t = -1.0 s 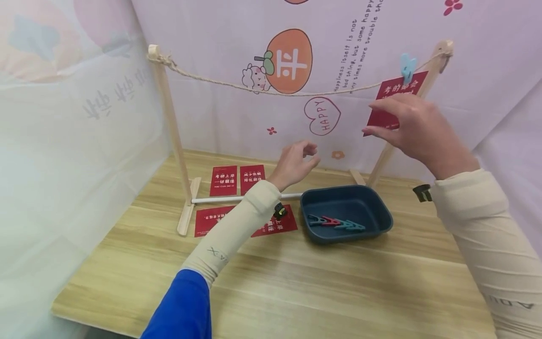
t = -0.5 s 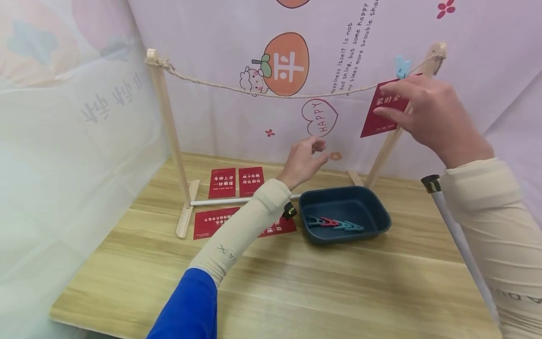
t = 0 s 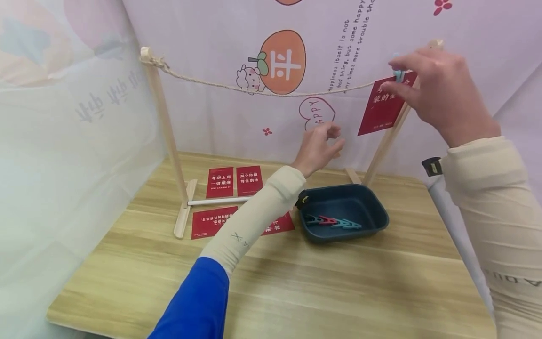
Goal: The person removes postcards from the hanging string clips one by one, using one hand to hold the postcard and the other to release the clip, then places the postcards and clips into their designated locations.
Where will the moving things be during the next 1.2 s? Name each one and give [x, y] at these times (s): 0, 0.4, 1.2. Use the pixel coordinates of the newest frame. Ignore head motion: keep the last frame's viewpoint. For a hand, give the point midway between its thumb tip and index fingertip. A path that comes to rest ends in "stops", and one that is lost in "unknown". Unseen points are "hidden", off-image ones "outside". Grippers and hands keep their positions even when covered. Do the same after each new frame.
left hand: [348, 135] [356, 129] [371, 126]
right hand: [392, 74] [405, 57] [401, 64]

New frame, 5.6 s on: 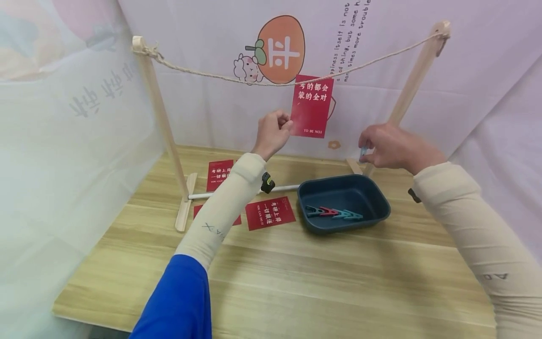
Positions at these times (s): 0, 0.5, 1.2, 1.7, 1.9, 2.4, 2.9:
red postcard with white text: [312, 107] [308, 114] [294, 129] [290, 146] [289, 152] [288, 175] [275, 204]
light blue clothespin: [364, 153] [360, 167] [357, 180] [358, 188] hidden hidden hidden
left hand: [298, 121] [293, 127] [277, 141] [274, 155] [273, 159] [272, 176] [259, 199]
right hand: [365, 156] [361, 170] [356, 184] [357, 191] [357, 193] [356, 198] [352, 201]

